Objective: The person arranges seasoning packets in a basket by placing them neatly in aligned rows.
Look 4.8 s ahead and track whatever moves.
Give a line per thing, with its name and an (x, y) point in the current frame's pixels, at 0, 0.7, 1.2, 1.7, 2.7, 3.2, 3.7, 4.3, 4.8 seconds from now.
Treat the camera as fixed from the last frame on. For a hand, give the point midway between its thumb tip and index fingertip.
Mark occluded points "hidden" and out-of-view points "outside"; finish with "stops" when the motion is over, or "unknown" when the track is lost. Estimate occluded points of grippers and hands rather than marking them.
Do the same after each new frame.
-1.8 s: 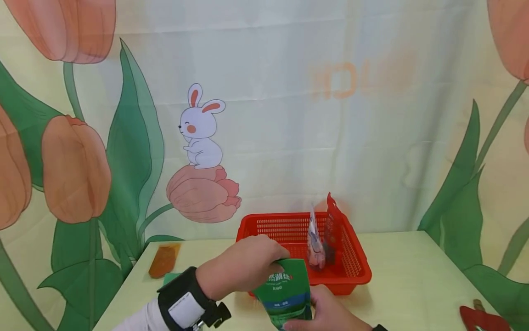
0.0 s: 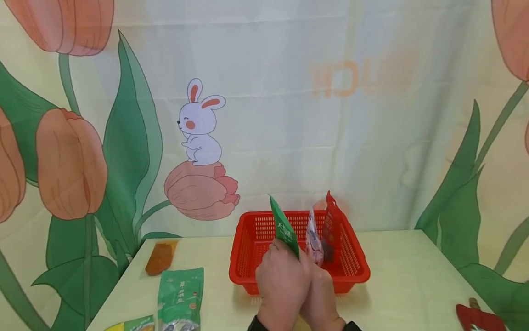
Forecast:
dark green salt packet: (286, 234) (285, 243) (286, 236) (289, 241) (296, 237) (302, 237) (301, 238) stops
left hand: (285, 240) (278, 233) (278, 222) (280, 225) (288, 230) (292, 235) (293, 237) (287, 242) (285, 245)
right hand: (281, 250) (294, 255) (311, 274) stops

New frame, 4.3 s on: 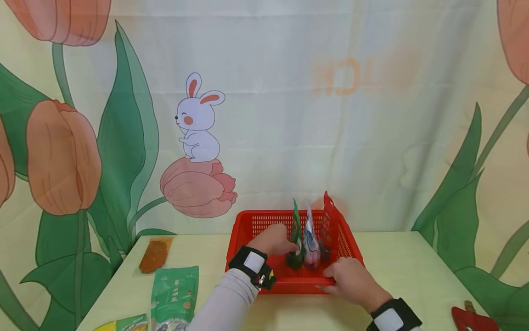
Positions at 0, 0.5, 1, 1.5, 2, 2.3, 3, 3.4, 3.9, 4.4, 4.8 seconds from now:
light green salt pouch: (174, 300) (174, 300) (174, 300) (174, 300) (176, 297) (177, 296) (178, 293) (184, 289) (191, 284) (200, 267) (215, 260)
left hand: (284, 241) (282, 245) (282, 264) (239, 255) unknown

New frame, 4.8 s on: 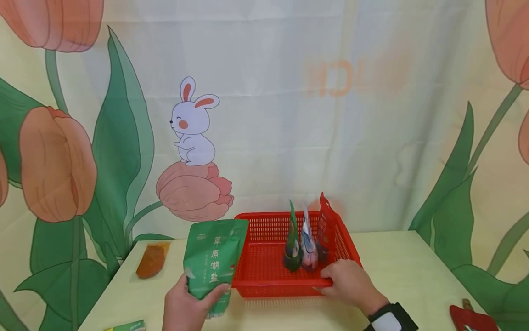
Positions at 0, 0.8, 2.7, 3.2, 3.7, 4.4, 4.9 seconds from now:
light green salt pouch: (212, 264) (280, 276) (290, 255) (283, 248) (279, 257) (276, 241) (277, 242)
left hand: (217, 263) (277, 274) (297, 253) (282, 249) (273, 242) (268, 222) (270, 223)
right hand: (307, 276) (280, 262) unknown

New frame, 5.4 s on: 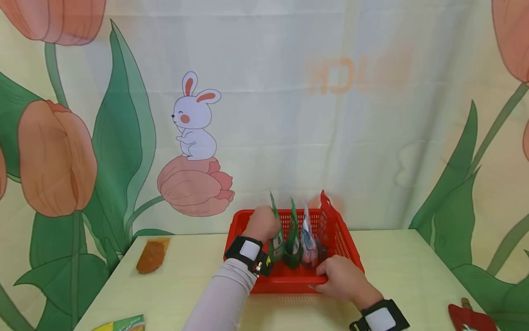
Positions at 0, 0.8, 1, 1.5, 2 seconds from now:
left hand: (267, 219) (271, 228) (272, 230) (275, 233) (270, 255)

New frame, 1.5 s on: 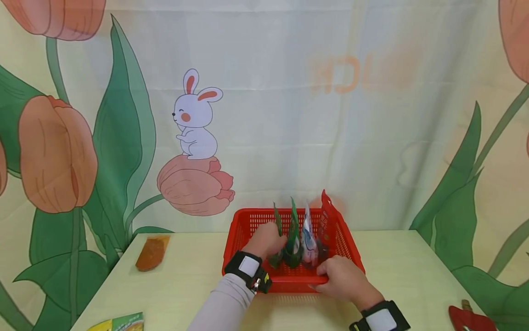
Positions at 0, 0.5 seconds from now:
left hand: (276, 234) (272, 256)

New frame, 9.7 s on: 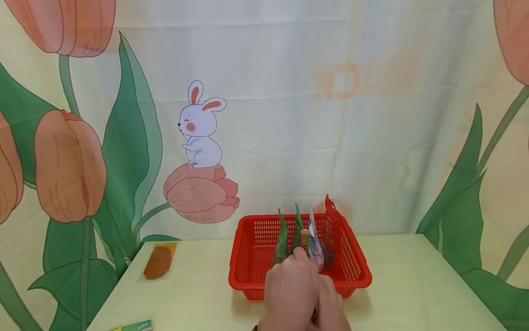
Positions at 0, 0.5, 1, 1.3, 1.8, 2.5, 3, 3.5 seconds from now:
red sauce pouch with gold cap: (308, 257) (295, 279) (282, 275) (276, 266) (265, 246) (266, 247) stops
left hand: (295, 254) (285, 244) (275, 233) (268, 227) (260, 213) (261, 215) stops
right hand: (288, 276) (297, 271) (312, 278) stops

